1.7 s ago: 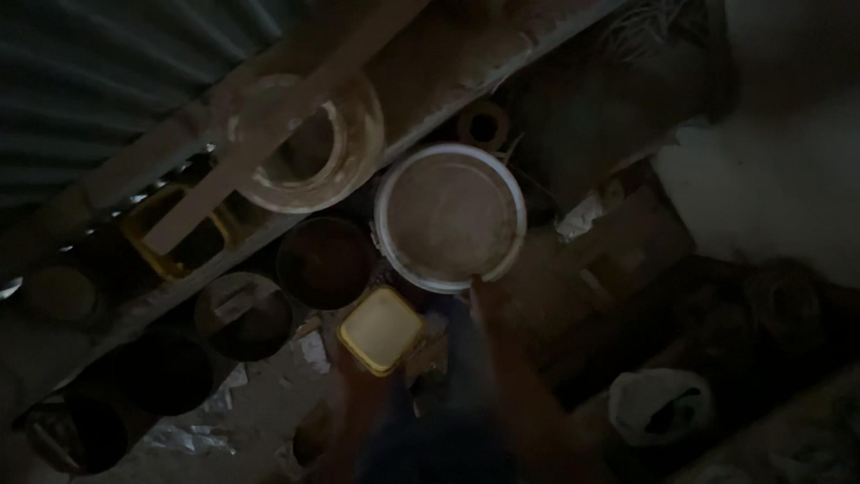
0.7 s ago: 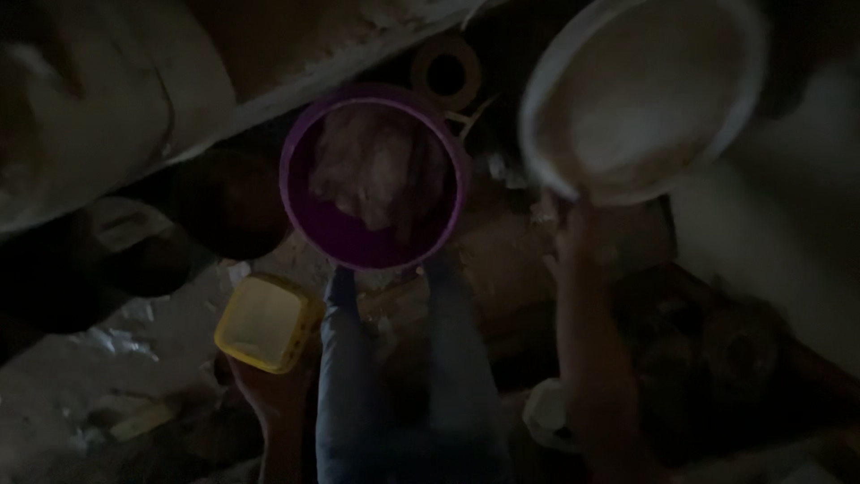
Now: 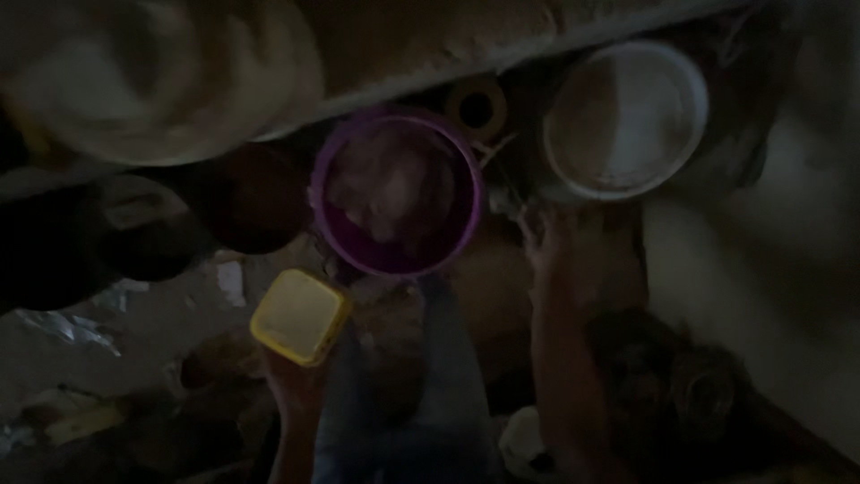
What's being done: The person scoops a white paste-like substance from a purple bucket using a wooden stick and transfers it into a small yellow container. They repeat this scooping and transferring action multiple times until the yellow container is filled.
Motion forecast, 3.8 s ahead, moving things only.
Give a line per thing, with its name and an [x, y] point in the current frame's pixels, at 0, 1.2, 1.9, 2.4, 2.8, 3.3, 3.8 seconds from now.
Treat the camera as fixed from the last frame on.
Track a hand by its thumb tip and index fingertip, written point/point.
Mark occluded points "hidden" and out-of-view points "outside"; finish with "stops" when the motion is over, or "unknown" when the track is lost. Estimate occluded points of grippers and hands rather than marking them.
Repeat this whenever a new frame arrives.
small yellow square container: [301, 317] [154, 320] [232, 300] [268, 326] [303, 343] [324, 356] [341, 352]
long flat wooden stick: hidden [437, 59] [510, 186] [455, 219] [468, 195] [494, 217] [479, 189]
left hand: [282, 334]/[282, 313] [168, 359]/[138, 294] [250, 352]/[222, 294] [288, 345]/[248, 322] [319, 357]/[289, 343] [335, 358]/[301, 349] [325, 368]/[323, 354]
right hand: [560, 206]/[548, 202] [300, 223]/[371, 112] [514, 375]/[530, 324] [459, 243]/[460, 217] [466, 210]/[468, 194] [443, 205]/[446, 200] [435, 196]/[442, 197]

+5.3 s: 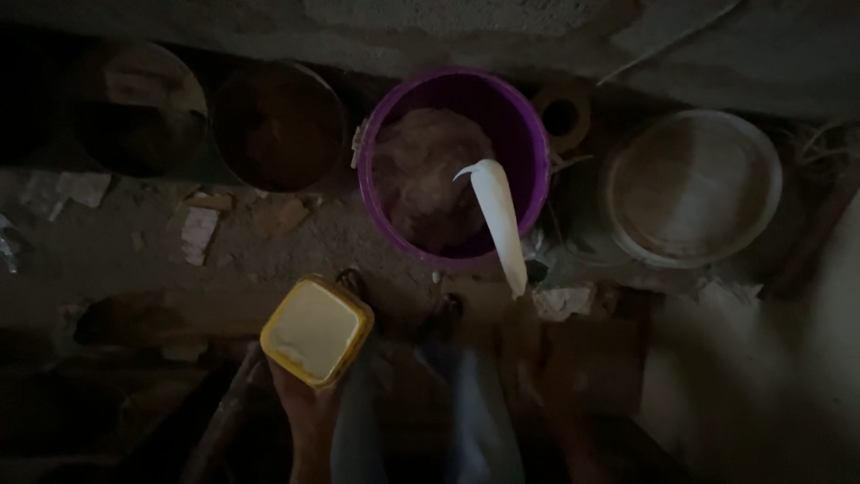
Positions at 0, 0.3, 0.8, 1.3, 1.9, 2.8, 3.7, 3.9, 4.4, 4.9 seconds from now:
small yellow square container: [317, 332] [321, 335] [325, 344] [323, 346] [326, 343] hidden hidden outside outside outside
long flat wooden stick: [515, 276] [503, 263] [494, 263] [505, 249] [511, 244] hidden [366, 49] [468, 161] [633, 261] [790, 209]
left hand: [330, 353]/[288, 320] [349, 352]/[299, 325] [341, 362]/[298, 330] [349, 366]/[299, 337] [342, 373]/[298, 333] unknown
right hand: [520, 354]/[529, 331] [509, 356]/[516, 333] [499, 366]/[505, 346] [534, 316]/[548, 301] [543, 318]/[559, 305] unknown

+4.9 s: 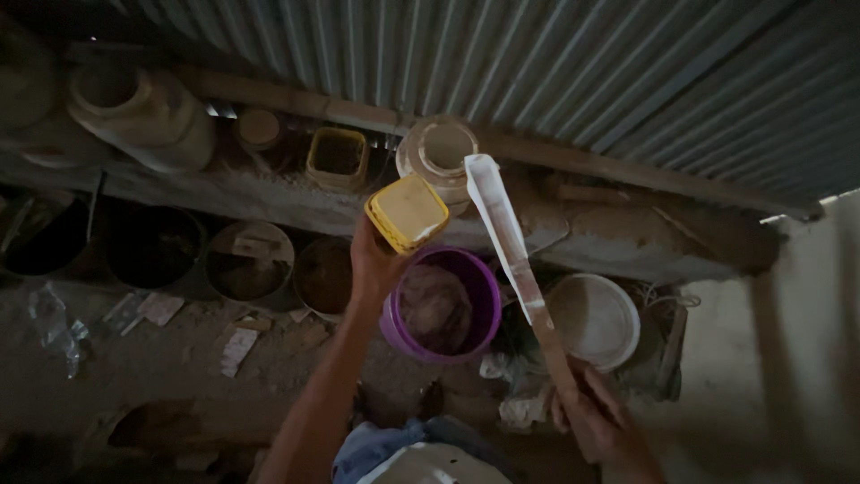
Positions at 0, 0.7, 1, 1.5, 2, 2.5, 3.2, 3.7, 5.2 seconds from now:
small yellow square container: [407, 214] [442, 240] [429, 232] [409, 225] [393, 215] [418, 227] [429, 239] [429, 240] [442, 240]
long flat wooden stick: [529, 298] [471, 182] [449, 223] [476, 288] [505, 305] [519, 292] [446, 228] [460, 261] [465, 231]
left hand: [426, 238]/[390, 200] [455, 279]/[419, 228] [447, 263]/[409, 220] [428, 256]/[385, 217] [419, 240]/[375, 205] [437, 251]/[399, 218] [446, 265]/[406, 227] [446, 266]/[404, 230] [459, 270]/[420, 227]
right hand: [575, 383]/[554, 356] [491, 310]/[501, 285] [491, 325]/[497, 303] [538, 376]/[542, 342] [578, 385]/[577, 351] [554, 376]/[535, 354] [477, 323]/[490, 303] [508, 350]/[518, 325] [495, 325]/[495, 314]

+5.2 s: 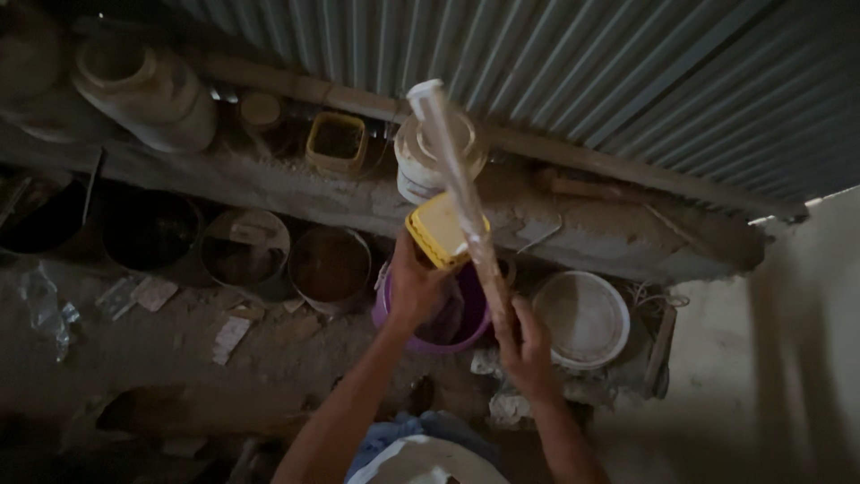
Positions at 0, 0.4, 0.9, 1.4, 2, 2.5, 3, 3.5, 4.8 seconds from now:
small yellow square container: [447, 230] [410, 211] [398, 211] [373, 254] [350, 378] [371, 402] [362, 370] [363, 370] [353, 380]
long flat wooden stick: [470, 222] [460, 266] [496, 312] [507, 317] [452, 310] [459, 311] [447, 311] [489, 347] [466, 346]
left hand: [463, 260]/[426, 216] [429, 239]/[389, 205] [419, 234]/[378, 205] [394, 274]/[348, 244] [365, 388]/[330, 385] [379, 409]/[352, 414] [375, 380]/[343, 374] [378, 383]/[347, 370] [371, 388]/[337, 376]
right hand: [498, 316]/[497, 305] [505, 349]/[511, 326] [552, 389]/[556, 364] [543, 367]/[549, 342] [460, 317]/[467, 322] [433, 311]/[431, 305] [469, 314]/[475, 316] [534, 385]/[539, 365] [492, 393]/[498, 381]

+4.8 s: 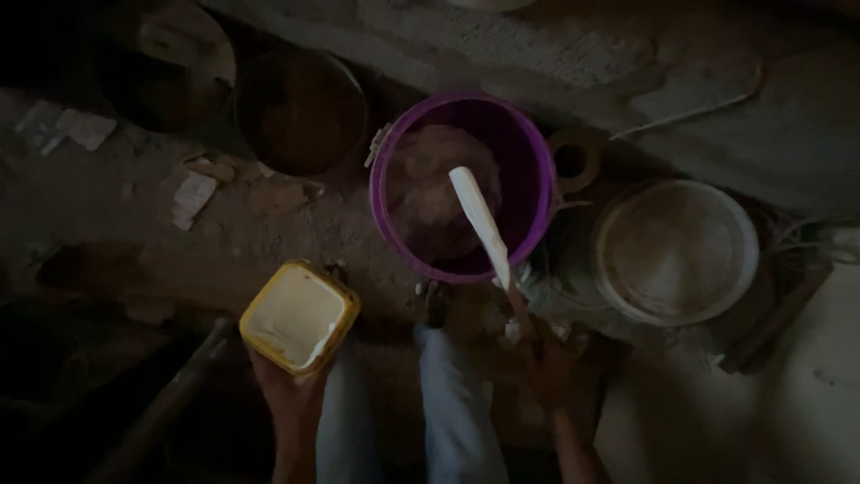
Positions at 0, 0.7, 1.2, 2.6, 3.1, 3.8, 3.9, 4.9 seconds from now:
small yellow square container: [300, 319] [290, 304] [282, 249] hidden outside outside outside [464, 6]
long flat wooden stick: [501, 266] [502, 263] [570, 239] hidden [502, 73] [630, 277] [633, 278] outside
left hand: [329, 339]/[275, 307] [318, 328]/[267, 296] [308, 305]/[244, 231] unknown
right hand: [526, 341]/[537, 324] [533, 329]/[542, 318] [589, 363]/[628, 343] [619, 475]/[738, 381] outside/[696, 445] outside/[819, 480] outside outside/[670, 341]

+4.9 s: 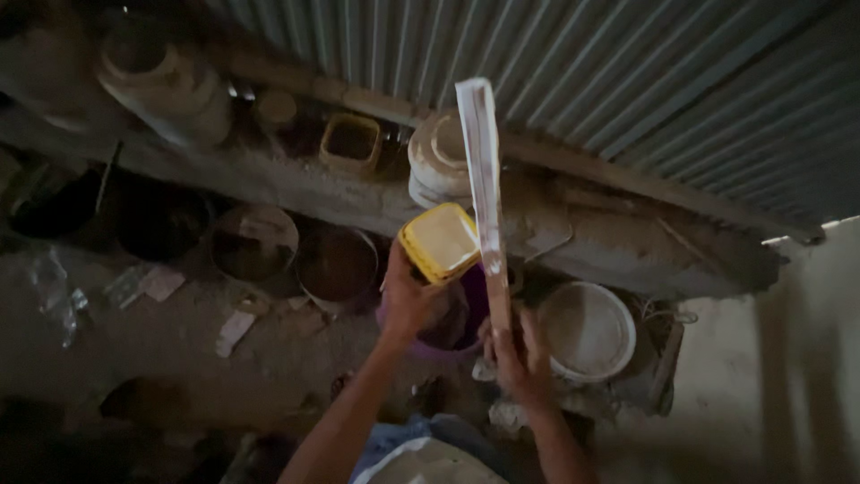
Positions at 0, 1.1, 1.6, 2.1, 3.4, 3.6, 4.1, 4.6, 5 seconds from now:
small yellow square container: [441, 243] [442, 241] [411, 222] [406, 220] [423, 220] [415, 217] [414, 221] [441, 236] [428, 236]
long flat wooden stick: [490, 226] [476, 254] [480, 290] [537, 311] [484, 282] [498, 305] [532, 311] [495, 236] [461, 255]
left hand: [461, 272]/[422, 232] [461, 268]/[418, 224] [432, 250]/[389, 217] [429, 244]/[385, 212] [440, 251]/[401, 211] [434, 242]/[390, 207] [437, 248]/[394, 212] [457, 265]/[416, 225] [447, 267]/[409, 226]
right hand: [499, 328]/[495, 304] [503, 344]/[511, 318] [530, 373]/[536, 344] [596, 405]/[598, 372] [524, 362]/[528, 337] [551, 382]/[553, 354] [584, 402]/[593, 371] [519, 333]/[496, 320] [497, 340]/[502, 317]

